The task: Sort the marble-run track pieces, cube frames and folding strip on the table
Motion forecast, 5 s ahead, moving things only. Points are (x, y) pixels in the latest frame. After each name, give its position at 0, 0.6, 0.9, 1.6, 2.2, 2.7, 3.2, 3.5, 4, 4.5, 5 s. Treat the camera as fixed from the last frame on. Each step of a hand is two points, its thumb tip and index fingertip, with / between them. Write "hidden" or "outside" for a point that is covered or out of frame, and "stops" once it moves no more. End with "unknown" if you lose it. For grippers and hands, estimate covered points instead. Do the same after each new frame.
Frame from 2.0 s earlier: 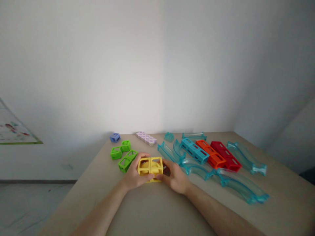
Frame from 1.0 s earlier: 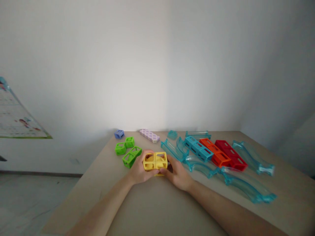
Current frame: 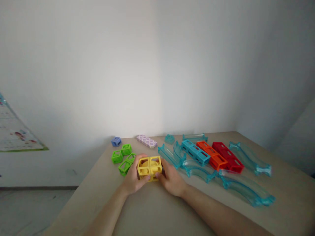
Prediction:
left hand: (151, 175)/(146, 157) (153, 173)/(148, 157) (149, 175)/(145, 159) (153, 163)/(151, 153) (153, 166)/(150, 149) (154, 166)/(150, 147) (148, 158)/(150, 154) (149, 159)/(150, 154) (143, 154)/(149, 152) (149, 159)/(150, 150) (143, 157)/(152, 159)
right hand: (157, 173)/(155, 163) (158, 171)/(156, 163) (153, 173)/(152, 166) (155, 161)/(154, 155) (156, 163)/(155, 155) (156, 164)/(155, 154) (155, 167)/(155, 158) (156, 168)/(158, 153) (158, 168)/(158, 153) (159, 169)/(158, 154) (158, 175)/(156, 160)

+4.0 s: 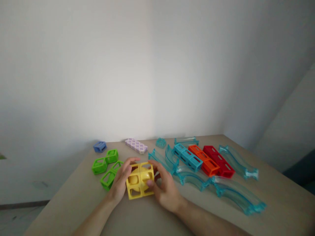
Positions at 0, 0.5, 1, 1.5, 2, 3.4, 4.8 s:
yellow cube-frame block: (141, 180) (143, 177) (143, 187) (147, 182) (152, 182) (213, 139) (207, 137)
left hand: (131, 164)/(138, 161) (139, 170)/(140, 159) (131, 168)/(142, 170) (132, 166)/(140, 169) (137, 169)/(146, 170) (143, 176)/(147, 176) unknown
right hand: (149, 181)/(149, 163) (150, 182)/(149, 163) (149, 191)/(146, 172) (155, 185)/(150, 169) (164, 184)/(154, 168) (190, 138)/(190, 129) (124, 198)/(119, 195)

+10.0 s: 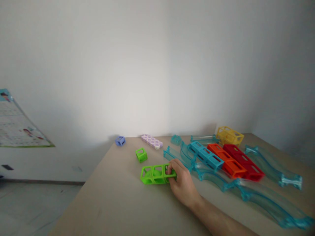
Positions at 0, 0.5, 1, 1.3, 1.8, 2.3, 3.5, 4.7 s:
green double cube frame: (153, 175) (154, 183) (154, 164) (150, 162) (151, 164) (150, 162) (154, 162) (152, 170)
green single cube frame: (170, 174) (170, 169) (170, 166) (163, 165) (161, 170) (165, 172) (168, 166) (165, 173)
right hand: (174, 179)/(169, 176) (177, 178)/(174, 174) (171, 163)/(170, 163) (163, 175)/(163, 163) (164, 177)/(165, 166) (166, 163)/(164, 169) (163, 166)/(164, 167) (165, 180)/(159, 165)

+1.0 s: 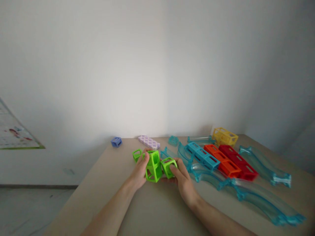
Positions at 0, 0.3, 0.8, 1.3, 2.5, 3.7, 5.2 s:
green double cube frame: (153, 166) (149, 163) (150, 165) (149, 164) (153, 163) (151, 171) (149, 179)
green single cube frame: (137, 155) (137, 155) (137, 155) (137, 155) (137, 155) (139, 156) (166, 160)
green single cube frame: (169, 167) (162, 166) (160, 172) (164, 173) (166, 168) (163, 174) (161, 190)
left hand: (148, 152)/(152, 154) (146, 149)/(149, 151) (150, 149)/(151, 156) (149, 152)/(148, 152) (162, 172)/(154, 145) (143, 153)/(141, 153) (148, 183)/(160, 153)
right hand: (170, 164)/(169, 164) (163, 176)/(163, 164) (163, 178)/(164, 167) (165, 164)/(163, 171) (162, 168)/(163, 168) (164, 182)/(158, 167) (168, 165)/(174, 167)

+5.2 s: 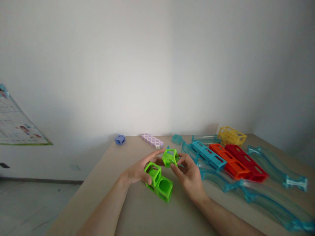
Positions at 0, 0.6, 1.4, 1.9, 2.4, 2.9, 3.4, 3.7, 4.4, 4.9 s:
green double cube frame: (153, 177) (155, 167) (154, 167) (153, 170) (154, 171) (155, 168) (154, 168) (154, 166) (150, 169) (153, 174)
green single cube frame: (170, 158) (168, 160) (167, 162) (166, 163) (166, 163) (167, 162) (166, 162) (165, 160) (162, 160) (165, 166)
green single cube frame: (164, 189) (167, 175) (166, 176) (165, 178) (166, 178) (166, 175) (166, 175) (166, 174) (163, 175) (165, 182)
left hand: (151, 181)/(164, 152) (161, 173)/(161, 156) (161, 171)/(159, 157) (160, 163)/(160, 156) (160, 161)/(161, 158) (161, 166)/(160, 161) (161, 165)/(159, 161) (159, 160)/(159, 155) (157, 154)/(158, 158) (161, 159)/(160, 163)
right hand: (172, 164)/(178, 165) (170, 167)/(176, 169) (168, 170)/(174, 172) (167, 167)/(172, 171) (167, 167)/(172, 170) (168, 170)/(170, 165) (168, 171)/(171, 165) (166, 168)/(166, 158) (171, 163)/(167, 170) (183, 164)/(179, 161)

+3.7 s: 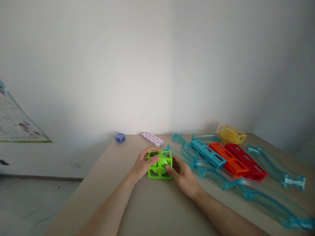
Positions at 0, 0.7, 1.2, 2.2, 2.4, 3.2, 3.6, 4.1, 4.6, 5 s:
green double cube frame: (154, 165) (151, 167) (153, 173) (157, 186) (158, 193) (158, 194) (170, 186) (177, 183) (177, 185) (175, 186)
green single cube frame: (166, 158) (162, 158) (165, 164) (170, 176) (171, 181) (172, 181) (181, 175) hidden hidden hidden
green single cube frame: (166, 172) (163, 173) (165, 180) (171, 195) (173, 201) (174, 203) (184, 195) (192, 191) (193, 194) (190, 194)
straight translucent teal track: (174, 154) (174, 154) (177, 158) (176, 159) (173, 159) (168, 156) (166, 155) stops
left hand: (160, 158)/(160, 153) (158, 152)/(158, 156) (161, 158)/(160, 161) (167, 169)/(167, 171) (168, 174)/(170, 174) (165, 169)/(169, 166) (164, 164)/(167, 162) stops
right hand: (166, 166)/(167, 156) (171, 161)/(167, 169) (183, 163)/(179, 159) (179, 163)/(177, 154) (176, 163)/(176, 154) (173, 175)/(166, 155) (185, 172)/(170, 168) (190, 168)/(177, 164) (188, 168)/(177, 167) (185, 168)/(174, 167)

